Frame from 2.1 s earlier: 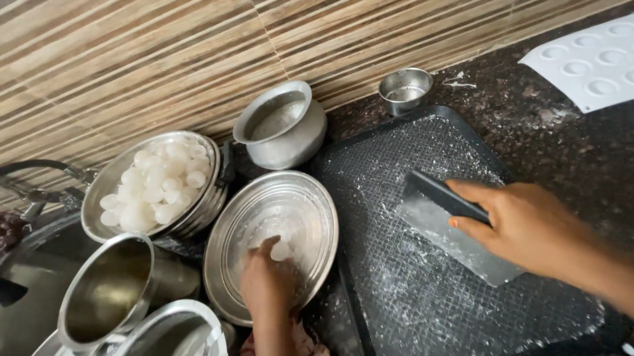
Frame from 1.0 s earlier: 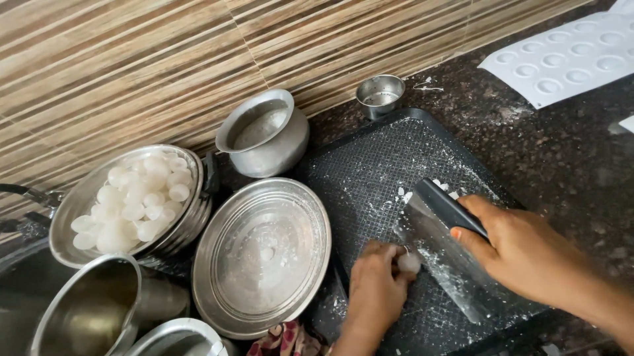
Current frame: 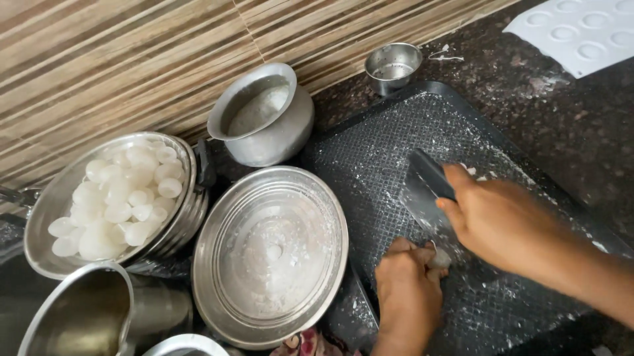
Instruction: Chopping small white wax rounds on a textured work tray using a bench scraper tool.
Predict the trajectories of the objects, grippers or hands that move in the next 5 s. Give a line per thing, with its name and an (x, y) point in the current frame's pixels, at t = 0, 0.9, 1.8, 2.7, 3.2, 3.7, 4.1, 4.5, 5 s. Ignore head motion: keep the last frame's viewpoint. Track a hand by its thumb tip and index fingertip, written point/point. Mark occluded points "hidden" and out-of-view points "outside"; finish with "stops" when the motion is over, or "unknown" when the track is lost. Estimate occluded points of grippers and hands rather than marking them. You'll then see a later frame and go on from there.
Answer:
black-handled steel bench scraper: (441, 206) (482, 217) (487, 201) (486, 242) (450, 205) (473, 240) (478, 241) (479, 229) (431, 193)
small white wax round: (440, 258) (443, 270) (445, 251) (456, 248) (449, 256) (442, 264) (443, 260) (443, 256) (441, 253)
left hand: (437, 264)/(439, 257) (466, 285)/(446, 252) (437, 255)/(442, 244) (452, 255)/(447, 249) (444, 263)/(435, 249) (447, 280)/(435, 252) (445, 272)/(437, 265) (445, 267)/(438, 259) (442, 264)/(439, 254)
right hand: (441, 208)/(452, 175) (483, 205)/(483, 161) (483, 194)/(480, 150) (485, 230)/(490, 183) (455, 200)/(451, 162) (477, 234)/(482, 192) (488, 232)/(496, 188) (487, 213)/(506, 177) (441, 201)/(446, 167)

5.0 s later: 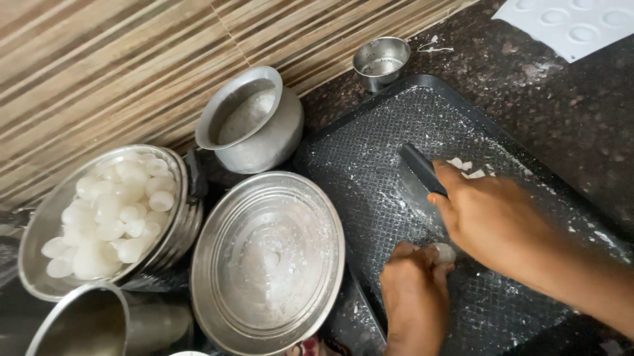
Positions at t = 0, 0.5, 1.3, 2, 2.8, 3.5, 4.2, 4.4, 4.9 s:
black-handled steel bench scraper: (428, 193) (472, 198) (474, 207) (420, 211) (394, 198) (446, 210) (453, 215) (440, 213) (448, 199)
left hand: (444, 264)/(441, 254) (459, 277)/(436, 247) (451, 278)/(444, 249) (446, 271)/(434, 253) (447, 269)/(434, 260) (452, 272)/(433, 257) (449, 272)/(433, 261) stops
right hand: (439, 200)/(443, 165) (480, 188)/(481, 142) (474, 195)/(479, 154) (437, 235)/(430, 190) (403, 206)/(408, 185) (441, 205)/(433, 164) (453, 201)/(442, 164) (437, 210)/(430, 172) (441, 187)/(434, 151)

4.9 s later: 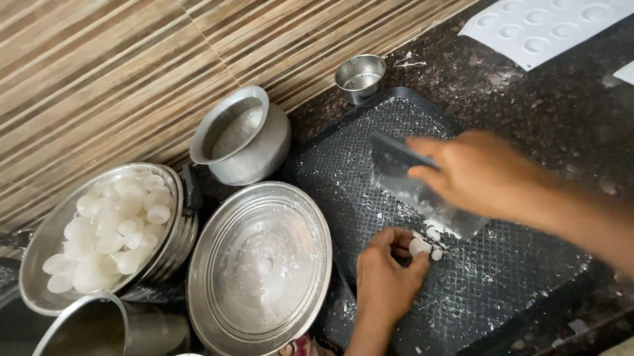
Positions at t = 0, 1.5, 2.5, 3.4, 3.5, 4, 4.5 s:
black-handled steel bench scraper: (422, 186) (421, 209) (438, 190) (433, 206) (428, 206) (410, 192) (420, 184)
right hand: (415, 175)/(408, 144) (424, 207)/(421, 167) (436, 183)/(430, 152) (432, 194)/(440, 163) (427, 199)/(433, 163) (412, 192)/(412, 161) (414, 168)/(415, 147)

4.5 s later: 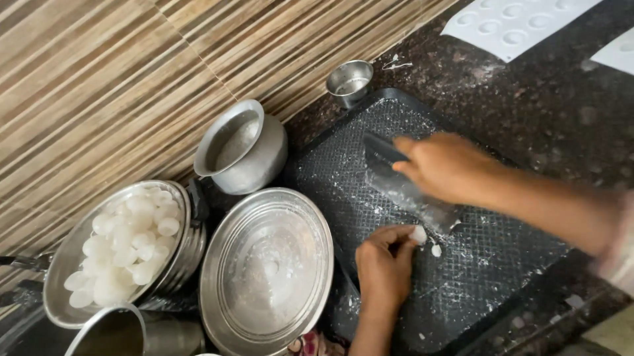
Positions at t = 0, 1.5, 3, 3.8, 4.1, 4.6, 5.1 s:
black-handled steel bench scraper: (408, 184) (392, 183) (422, 199) (411, 196) (434, 201) (421, 203) (405, 192)
right hand: (401, 169)/(402, 150) (394, 186)/(395, 157) (421, 195)/(418, 163) (412, 192)/(411, 165) (433, 196)/(431, 165) (420, 198)/(433, 179) (412, 189)/(417, 165)

